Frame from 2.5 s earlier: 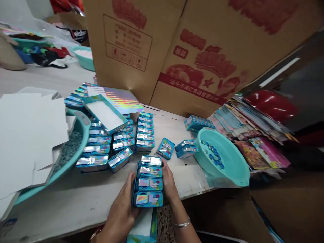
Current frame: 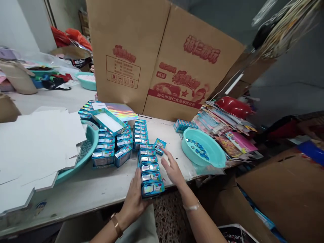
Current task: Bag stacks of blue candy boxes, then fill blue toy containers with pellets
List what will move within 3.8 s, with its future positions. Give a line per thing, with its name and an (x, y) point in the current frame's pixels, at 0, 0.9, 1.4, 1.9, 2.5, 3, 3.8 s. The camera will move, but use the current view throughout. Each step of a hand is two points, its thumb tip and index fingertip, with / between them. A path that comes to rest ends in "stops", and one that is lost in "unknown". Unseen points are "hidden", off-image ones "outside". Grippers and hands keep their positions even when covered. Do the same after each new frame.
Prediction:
stack of four blue candy boxes: (148, 161) (166, 144) (174, 135) stops
teal cardboard display tray: (147, 194) (168, 166) (172, 153) stops
pair of blue candy boxes: (152, 184) (170, 159) (175, 146) stops
single blue candy box: (160, 146) hidden hidden (174, 171) (170, 162) stops
tray of blue candy boxes: (141, 133) (141, 133) (145, 128) (163, 128) stops
teal cardboard display tray: (108, 122) (108, 122) (108, 122) (108, 122) (108, 122) (148, 142) (148, 177)
left hand: (151, 198)/(139, 172) (169, 167)/(162, 147) (153, 139)/(134, 134) (165, 142)/(156, 130) (109, 181)/(109, 169) (104, 193)/(105, 180) (131, 151)/(116, 142)

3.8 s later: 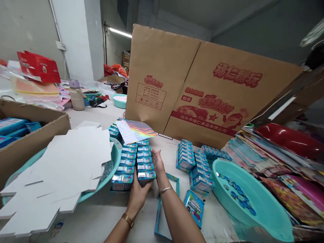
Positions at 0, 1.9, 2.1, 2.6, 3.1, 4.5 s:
single blue candy box: (194, 207) (194, 207) (194, 207) (194, 207) (194, 207) (169, 202)
row of blue candy boxes: (145, 161) (168, 183) (167, 184) (170, 179) (170, 183) (169, 173)
single blue candy box: (146, 178) (167, 204) (168, 206) (170, 201) (168, 204) (170, 188)
left hand: (151, 177)/(137, 163) (169, 214)/(159, 181) (167, 214)/(157, 181) (167, 213)/(159, 180) (171, 212)/(163, 177) (167, 210)/(163, 188)
right hand: (160, 148)/(149, 147) (177, 166)/(171, 166) (175, 166)/(172, 160) (173, 171)/(174, 160) (176, 181)/(178, 167) (181, 193)/(174, 185)

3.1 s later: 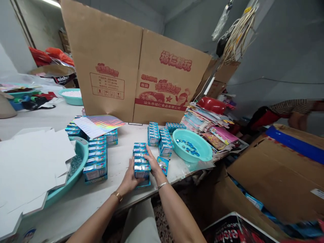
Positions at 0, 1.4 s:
single blue candy box: (163, 165) (142, 169)
row of blue candy boxes: (141, 157) (138, 150)
single blue candy box: (142, 171) (141, 159)
left hand: (145, 176)/(135, 155) (142, 176)/(137, 163)
right hand: (144, 153)/(146, 144) (148, 158)/(144, 157)

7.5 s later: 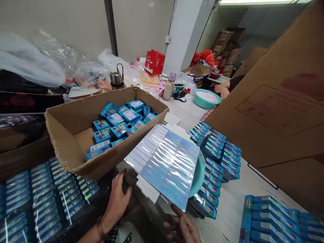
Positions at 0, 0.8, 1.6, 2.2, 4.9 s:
holographic card sheets: (165, 162) (173, 156) (171, 152) (168, 144) (168, 144)
teal basin with pellets and white cards: (175, 174) (169, 166) (169, 163) (166, 159) (166, 159)
stack of clear plastic bags: hidden (131, 165) (127, 164) (135, 214) (224, 162)
left hand: (129, 183)/(126, 169) (141, 186)/(142, 160) (145, 179)/(141, 182) (142, 231)/(149, 238) unknown
right hand: (182, 210)/(173, 208) (179, 178)/(179, 171) (179, 174)/(179, 170) (183, 215)/(180, 205) (243, 167)/(238, 161)

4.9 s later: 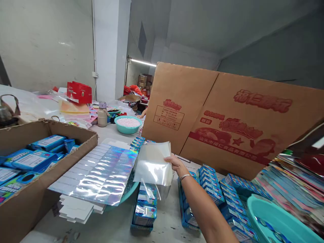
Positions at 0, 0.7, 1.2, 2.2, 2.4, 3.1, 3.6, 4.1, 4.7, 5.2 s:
single blue candy box: (194, 221) (194, 221) (194, 221) (197, 234) outside outside stops
teal cardboard display tray: (182, 209) (182, 209) (182, 209) (182, 217) outside (183, 232) stops
row of blue candy boxes: (188, 199) (188, 199) (188, 199) (193, 205) (195, 225) (192, 217) stops
single clear plastic bag: hidden (171, 170) (196, 173) outside outside outside outside outside outside outside
right hand: (164, 161)/(163, 158) (172, 153)/(173, 156) (211, 169)/(214, 174) (186, 232)/(221, 241) outside outside outside outside outside outside

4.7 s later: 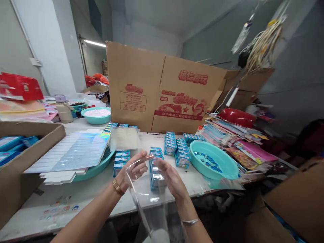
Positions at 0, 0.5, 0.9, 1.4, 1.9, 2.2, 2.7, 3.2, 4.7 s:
single blue candy box: (160, 180) (160, 180) (160, 180) (160, 180) (160, 180) (160, 180) (160, 180) (159, 202) (161, 207)
teal cardboard display tray: (151, 173) (151, 173) (151, 173) (151, 173) (151, 173) (151, 173) (151, 168) (150, 188) (151, 194)
row of blue candy boxes: (156, 164) (156, 164) (156, 164) (156, 164) (156, 164) (156, 164) (158, 163) (159, 179) (160, 182)
single clear plastic bag: (150, 199) (158, 217) (171, 224) (170, 216) (164, 206) (156, 211) (162, 209) (161, 235) outside
left hand: (142, 151)/(144, 156) (150, 174)/(151, 182) (158, 195)/(160, 198) (155, 180)/(155, 183) (154, 170)/(155, 171) (156, 170)/(156, 172) (154, 173)/(153, 174) (149, 188)/(151, 198) (146, 212)/(149, 209)
right hand: (169, 166)/(160, 162) (177, 174)/(176, 177) (178, 188)/(177, 191) (177, 178)/(177, 180) (173, 179)/(170, 182) (171, 183)/(172, 189) (170, 174)/(168, 178) (169, 195)/(169, 202) (168, 200)/(167, 204)

